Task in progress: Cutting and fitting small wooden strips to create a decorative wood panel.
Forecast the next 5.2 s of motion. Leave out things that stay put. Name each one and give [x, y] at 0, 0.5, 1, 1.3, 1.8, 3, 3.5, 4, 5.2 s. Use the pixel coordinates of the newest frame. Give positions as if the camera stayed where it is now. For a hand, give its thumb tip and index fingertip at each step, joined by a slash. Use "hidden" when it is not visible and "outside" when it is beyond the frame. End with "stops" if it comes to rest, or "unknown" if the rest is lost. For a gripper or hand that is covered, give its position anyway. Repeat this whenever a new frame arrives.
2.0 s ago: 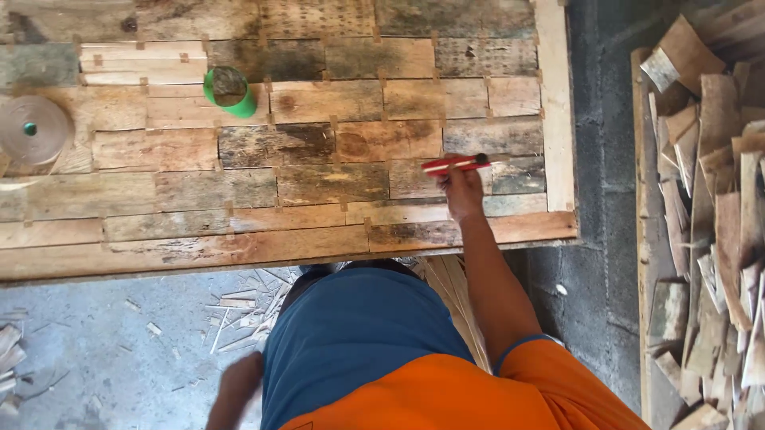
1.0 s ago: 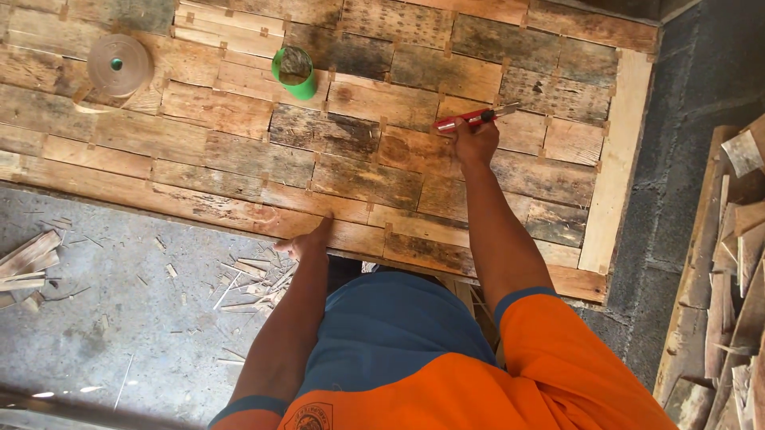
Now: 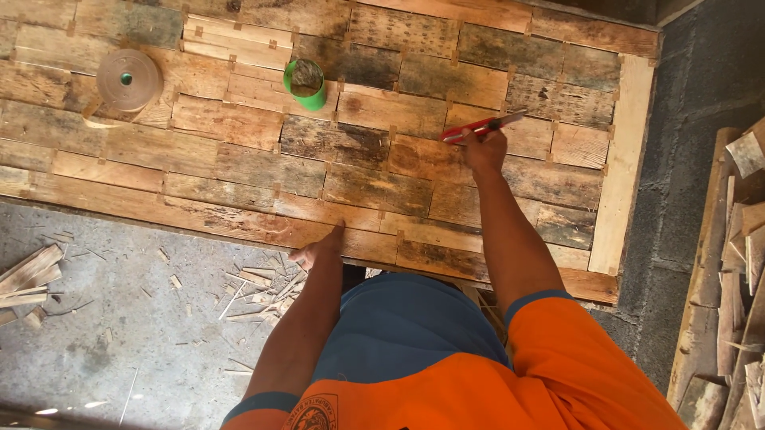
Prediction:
red utility knife: [483, 125] [485, 133] [473, 135] [483, 122] [472, 133] [422, 120] [417, 125] [419, 127] [487, 104]
left hand: [351, 227]/[304, 251] [343, 221]/[290, 261] [343, 221]/[288, 260] [341, 223]/[287, 262] [339, 227]/[282, 267] [339, 230]/[284, 269] [339, 231]/[285, 270] stops
right hand: [466, 129]/[471, 130] [465, 137]/[469, 135] [463, 135]/[468, 133] [463, 129]/[469, 127] [458, 138]/[464, 138] [405, 127]/[415, 123] [405, 132]/[413, 129] [405, 134]/[413, 131] [471, 105]/[479, 107]

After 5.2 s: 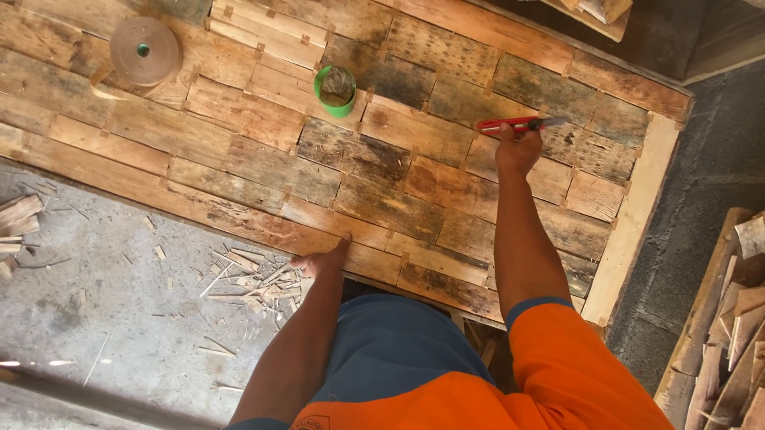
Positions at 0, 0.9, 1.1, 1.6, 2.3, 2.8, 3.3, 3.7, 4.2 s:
red utility knife: [520, 124] [513, 122] [514, 124] [542, 121] [546, 78] [543, 74] [545, 73] [546, 75] [538, 84]
left hand: [350, 234]/[289, 263] [348, 234]/[302, 260] [337, 238]/[296, 254] [405, 199]/[366, 164] [422, 198]/[396, 160] stops
right hand: [504, 122]/[511, 125] [502, 123]/[509, 123] [503, 125]/[510, 125] [520, 120]/[527, 121] [529, 76]/[537, 77] [525, 75]/[531, 76] [525, 73]/[535, 75] [527, 79]/[537, 79] [521, 87]/[531, 88]

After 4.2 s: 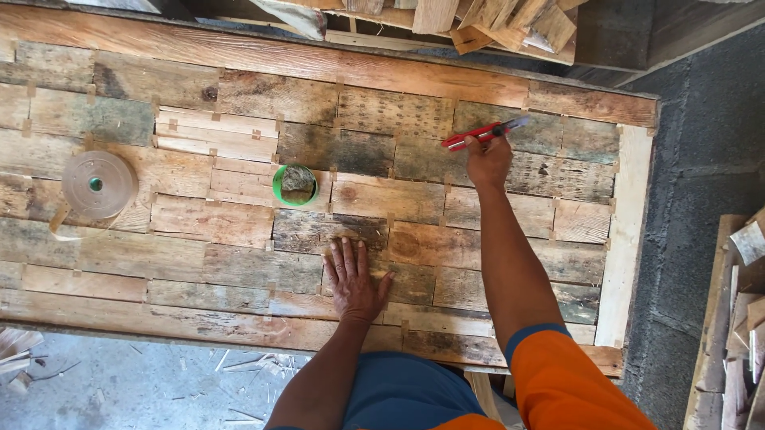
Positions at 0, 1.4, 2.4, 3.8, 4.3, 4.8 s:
red utility knife: [485, 133] [497, 94] [440, 112] [429, 133] [541, 144] [537, 141]
right hand: [469, 138]/[479, 137] [472, 97]/[484, 95] [419, 119]/[428, 116] [416, 139]/[425, 135] [521, 139]/[530, 144] [523, 140]/[534, 142]

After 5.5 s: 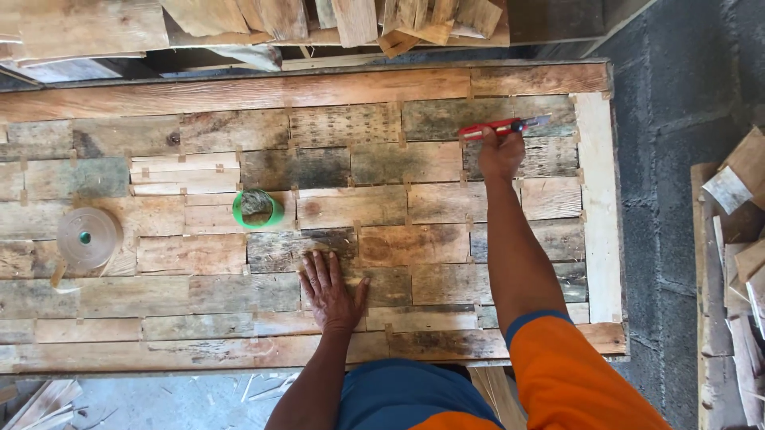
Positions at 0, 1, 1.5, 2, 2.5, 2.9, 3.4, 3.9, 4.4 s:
red utility knife: [503, 127] [511, 112] [512, 85] [504, 80] [544, 114] [539, 104] [546, 105] [549, 98] [545, 142]
left hand: [368, 276]/[329, 250] [380, 284]/[329, 249] stops
right hand: [486, 128]/[497, 126] [490, 114]/[501, 114] [494, 86]/[509, 89] [487, 91]/[501, 91] [530, 111]/[543, 111] [525, 102]/[539, 99] [525, 105]/[544, 108] [531, 98]/[552, 109] [530, 139]/[542, 139]

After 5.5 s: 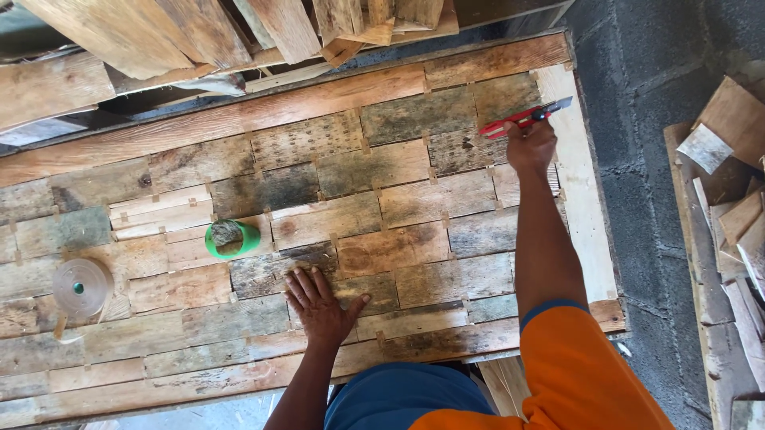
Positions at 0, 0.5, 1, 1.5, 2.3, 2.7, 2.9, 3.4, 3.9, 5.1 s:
red utility knife: [526, 117] [590, 116] [573, 88] [551, 120] [524, 144] [538, 145] [543, 155] [529, 153] [566, 144] [523, 136]
right hand: [509, 122]/[524, 126] [570, 109]/[589, 118] [553, 85]/[574, 92] [528, 124]/[538, 123] [509, 147]/[526, 148] [516, 150]/[533, 152] [518, 159]/[539, 161] [511, 155]/[529, 160] [548, 146]/[563, 149] [504, 143]/[516, 148]

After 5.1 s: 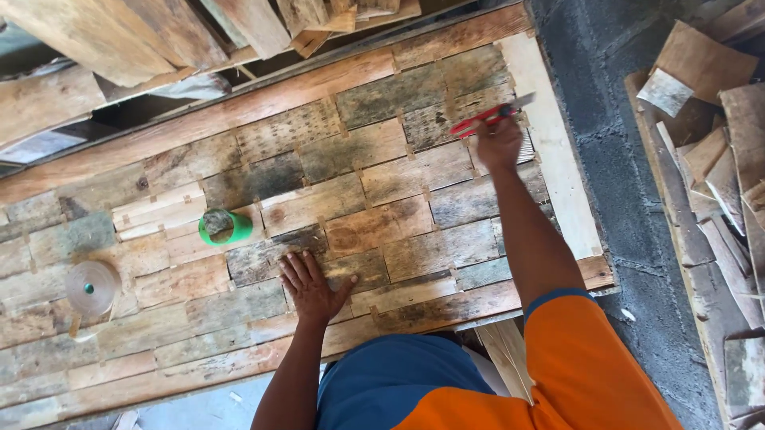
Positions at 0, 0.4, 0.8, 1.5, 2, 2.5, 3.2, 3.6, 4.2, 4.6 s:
red utility knife: [493, 115] [445, 127] [439, 140] [454, 171] [461, 173] [463, 184] [525, 163] [527, 172] [419, 277] [395, 311]
left hand: [355, 279]/[301, 253] [355, 279]/[302, 254] [355, 279]/[303, 253] [347, 297]/[309, 269] [366, 318]/[330, 286] [371, 320]/[331, 286] [372, 326]/[332, 290] [371, 327]/[330, 291] [340, 338]/[327, 321] [226, 330]/[233, 335]
right hand: [475, 123]/[488, 127] [427, 137]/[441, 139] [429, 145]/[441, 143] [443, 175]/[456, 173] [441, 182]/[455, 182] [446, 190]/[458, 187] [505, 164]/[520, 169] [507, 177]/[530, 177] [420, 285]/[419, 284] [394, 319]/[396, 318]

